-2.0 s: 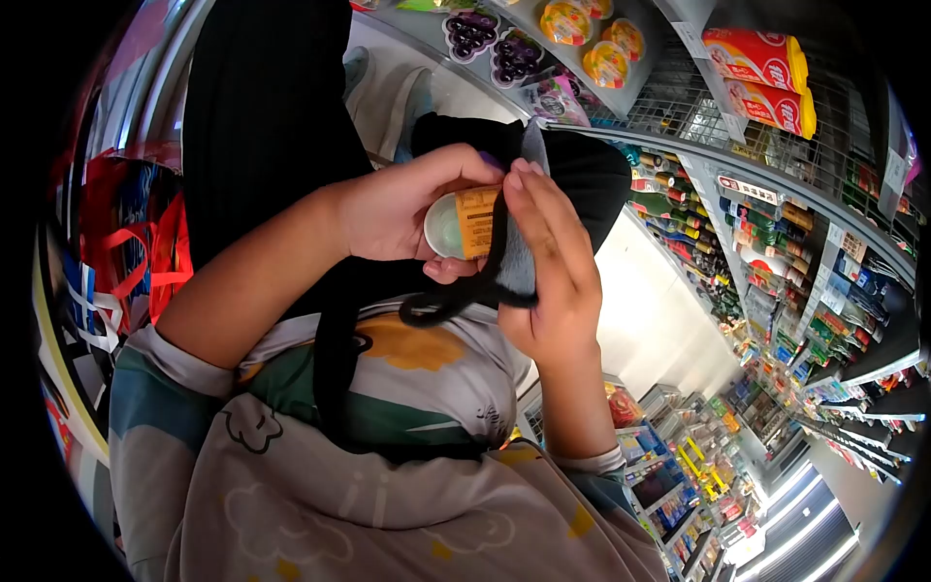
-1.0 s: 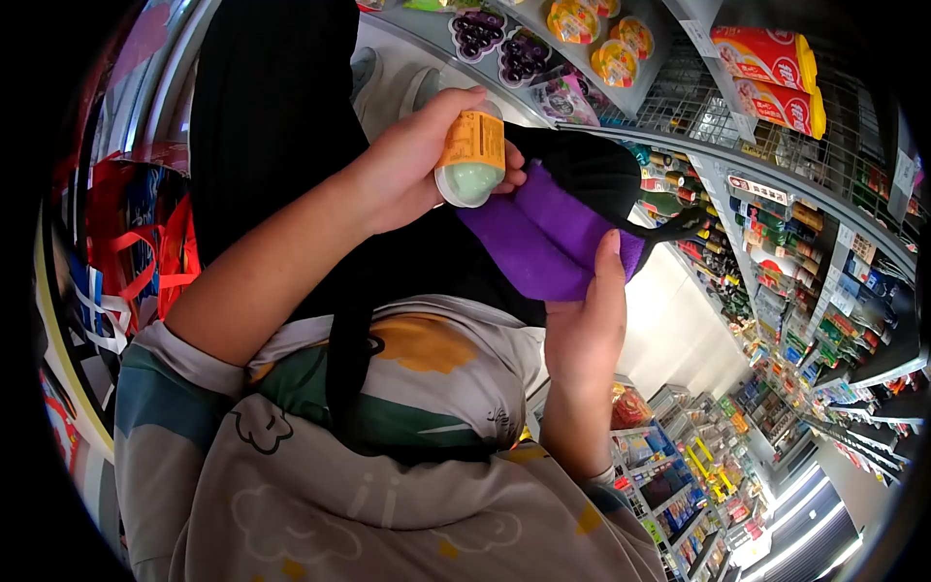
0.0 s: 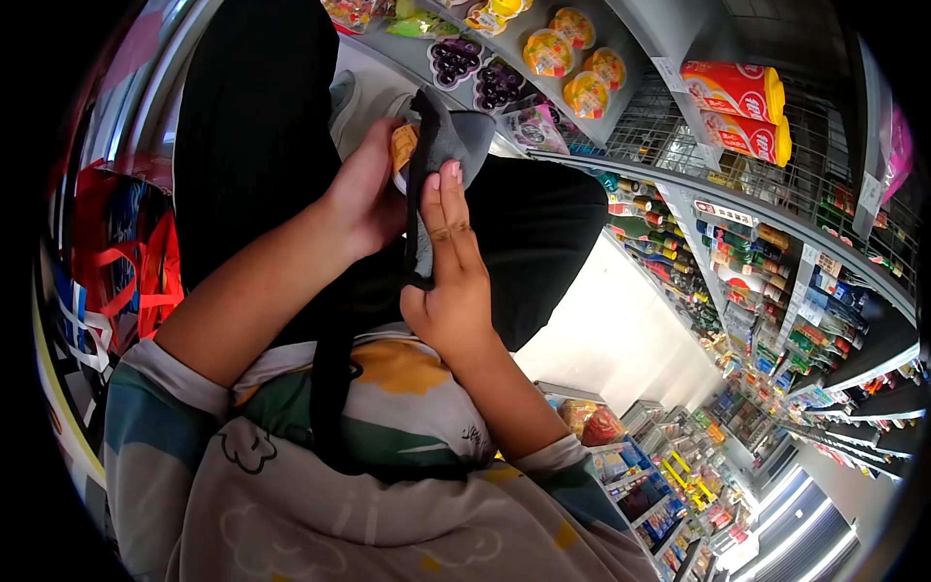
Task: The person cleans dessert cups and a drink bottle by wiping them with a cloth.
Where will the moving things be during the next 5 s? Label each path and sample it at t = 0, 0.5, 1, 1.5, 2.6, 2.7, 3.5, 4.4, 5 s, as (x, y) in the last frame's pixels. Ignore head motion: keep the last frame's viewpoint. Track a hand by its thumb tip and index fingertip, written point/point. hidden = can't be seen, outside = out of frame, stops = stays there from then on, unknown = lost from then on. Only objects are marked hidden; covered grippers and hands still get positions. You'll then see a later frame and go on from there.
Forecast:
oval dessert cup with yellow label: (403, 151) (433, 164) (471, 235) (459, 234) (463, 214) (450, 213) (431, 212) (405, 156) (388, 118)
purple and gray cloth: (441, 163) (459, 174) (497, 262) (490, 268) (516, 254) (515, 244) (470, 223) (437, 161) (427, 234)
left hand: (404, 115)/(445, 134) (424, 115)/(453, 148) (483, 228)/(476, 206) (476, 245)/(484, 223) (480, 223)/(477, 207) (479, 209)/(466, 187) (452, 150)/(470, 194) (411, 107)/(445, 140) (365, 68)/(416, 109)
right hand: (429, 266)/(429, 175) (423, 204)/(481, 156) (509, 233)/(510, 219) (497, 225)/(502, 236) (555, 213)/(523, 243) (530, 222)/(508, 225) (455, 243)/(474, 209) (413, 236)/(424, 167) (475, 260)/(450, 268)

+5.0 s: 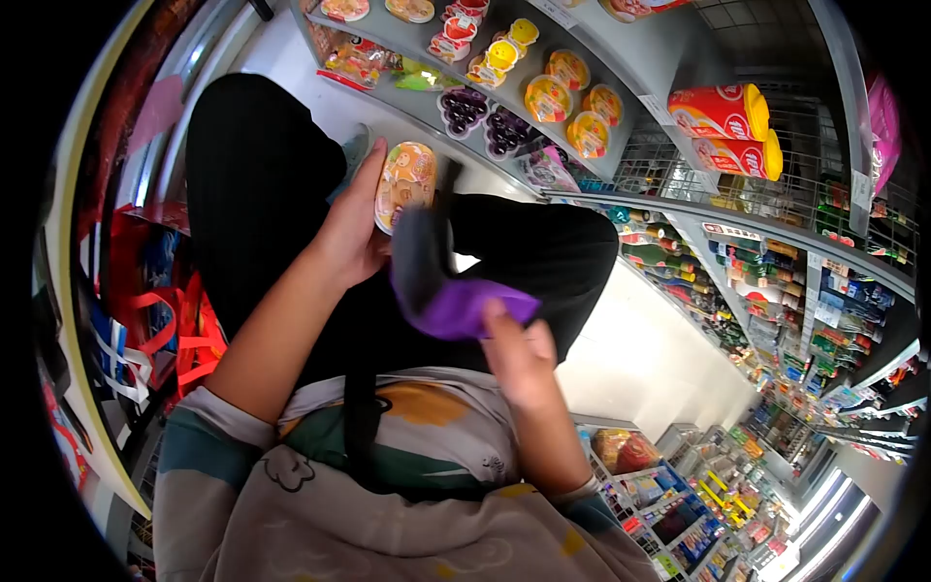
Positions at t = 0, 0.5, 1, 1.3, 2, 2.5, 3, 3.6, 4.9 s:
oval dessert cup with yellow label: (406, 186) (425, 171) (501, 216) (548, 243) (561, 262) (575, 270) (566, 258) (518, 248) outside
purple and gray cloth: (448, 288) (467, 314) (445, 319) (468, 323) (491, 320) (495, 318) (490, 321) (474, 322) (525, 300)
left hand: (381, 142)/(429, 177) (398, 215)/(416, 159) (402, 216)/(406, 186) (416, 243)/(420, 194) (405, 275)/(420, 197) (406, 274)/(423, 198) (401, 252)/(405, 209) (402, 224)/(396, 245) (373, 23)/(345, 49)
right hand: (490, 309)/(470, 316) (497, 282)/(494, 333) (422, 257)/(426, 237) (454, 267)/(452, 229) (460, 279)/(481, 230) (463, 289)/(494, 226) (463, 282)/(481, 237) (465, 257)/(463, 292) (563, 239)/(566, 287)

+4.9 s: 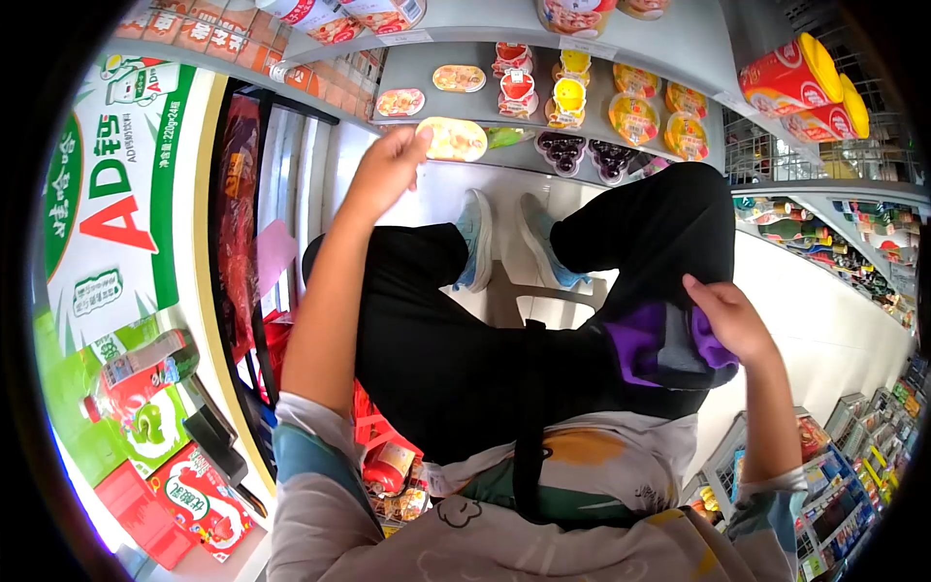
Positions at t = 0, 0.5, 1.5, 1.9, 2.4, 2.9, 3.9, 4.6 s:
oval dessert cup with yellow label: (451, 140) (451, 98) stops
purple and gray cloth: (666, 346) (640, 321) (630, 324) (629, 321) (638, 317) stops
left hand: (431, 130)/(421, 161) (449, 89)/(433, 107) (440, 102)/(424, 120) (437, 101)/(416, 105) (472, 83)/(473, 74) (470, 92)/(476, 75) (521, 106)/(508, 63) (506, 90)/(502, 60)
right hand: (689, 277)/(702, 323) (661, 234)/(680, 281) (648, 239)/(664, 288) (651, 238)/(666, 287) (662, 232)/(673, 278) stops

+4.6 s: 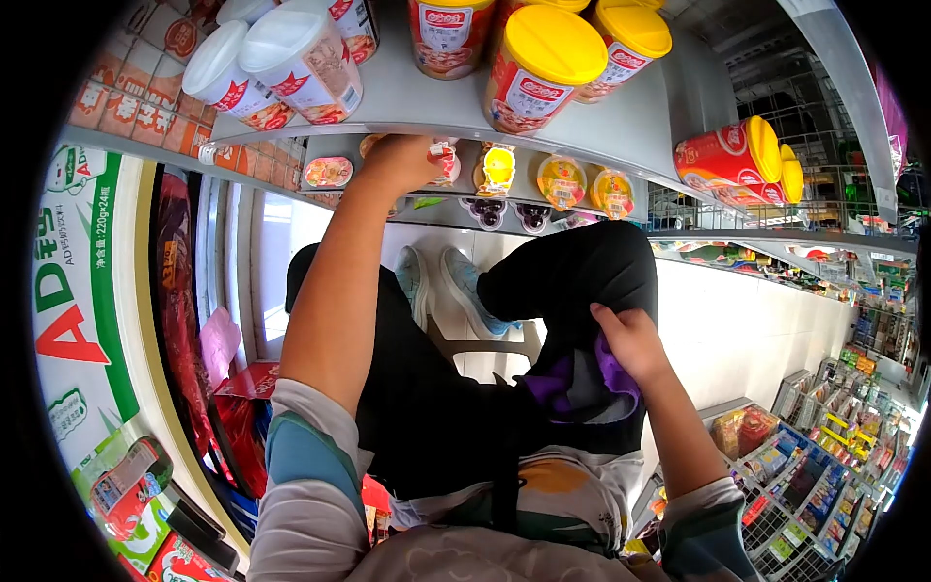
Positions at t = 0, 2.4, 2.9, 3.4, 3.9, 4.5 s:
purple and gray cloth: (579, 384) hidden (674, 546) (609, 504) (674, 478) (615, 541)
red and white pudding cup: (442, 163) hidden (590, 504) (529, 501) (530, 482) (510, 472)
left hand: (439, 168)/(435, 133) (544, 533)/(553, 493) (567, 581)/(599, 503) (577, 580)/(573, 489) (483, 534)/(564, 455) (504, 486)/(535, 434)
right hand: (597, 306)/(607, 342) (574, 539)/(544, 507) (627, 575)/(668, 532) (603, 538)/(599, 502) (746, 442)/(713, 429) (601, 568)/(602, 556)

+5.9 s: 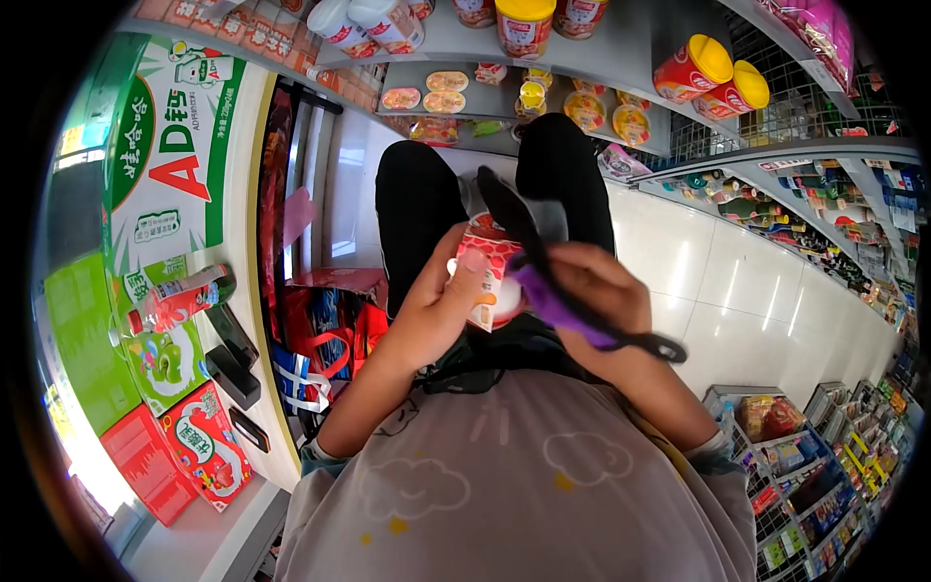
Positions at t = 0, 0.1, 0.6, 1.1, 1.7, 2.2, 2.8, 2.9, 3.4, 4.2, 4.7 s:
purple and gray cloth: (545, 279) (555, 275) (553, 297) (545, 258) (563, 255) (591, 264) (594, 220) (563, 238) (519, 240) (530, 222) (512, 230)
red and white pudding cup: (489, 271) (491, 272) (492, 257) (474, 231) (505, 241) (532, 255) (483, 248) (485, 249) (469, 235) (464, 231) (458, 216)
left hand: (473, 249)/(490, 224) (475, 252)/(492, 226) (456, 227)/(486, 212) (422, 202)/(480, 187) (448, 222)/(501, 202) (548, 317)/(513, 205) (452, 231)/(490, 202) (459, 230)/(492, 205) (453, 205)/(485, 195) (432, 203)/(476, 193) (428, 193)/(473, 196)
right hand: (544, 318)/(536, 277) (544, 302)/(538, 264) (541, 320)/(531, 286) (543, 316)/(528, 282) (525, 301)/(571, 209) (585, 237)/(553, 229) (589, 240)/(586, 219) (553, 273)/(545, 236) (533, 319)/(505, 271) (547, 295)/(527, 246) (531, 312)/(489, 267)

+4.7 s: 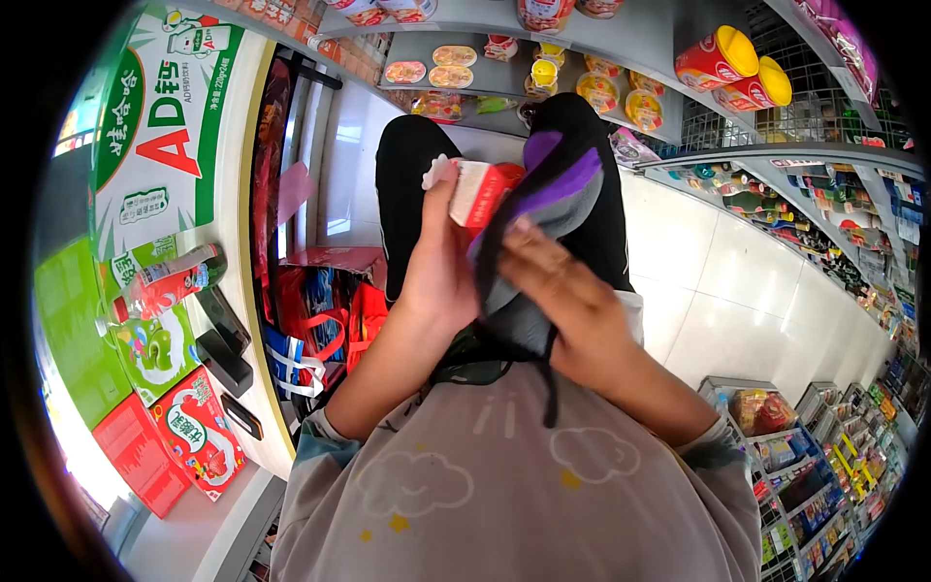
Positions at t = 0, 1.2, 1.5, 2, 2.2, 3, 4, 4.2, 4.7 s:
purple and gray cloth: (535, 211) (545, 242) (560, 248) (571, 260) (588, 238) (532, 229) (555, 327) (559, 344) (548, 321)
red and white pudding cup: (474, 194) (510, 236) (534, 251) (472, 235) (476, 243) hidden (473, 294) (498, 345) (501, 370)
left hand: (442, 166)/(491, 172) (442, 199)/(497, 205) (479, 211)/(514, 199) (409, 225)/(457, 186) (473, 245)/(469, 192) (517, 320)/(483, 189) (459, 205)/(563, 224) (486, 247)/(572, 265) (495, 242)/(574, 288)
right hand: (551, 301)/(511, 251) (500, 288)/(536, 201) (577, 236)/(532, 238) (569, 235)/(562, 230) (576, 256)/(567, 218) (521, 345)/(490, 288) (521, 404)/(490, 372) (574, 366)/(564, 313) (536, 394)/(522, 312)

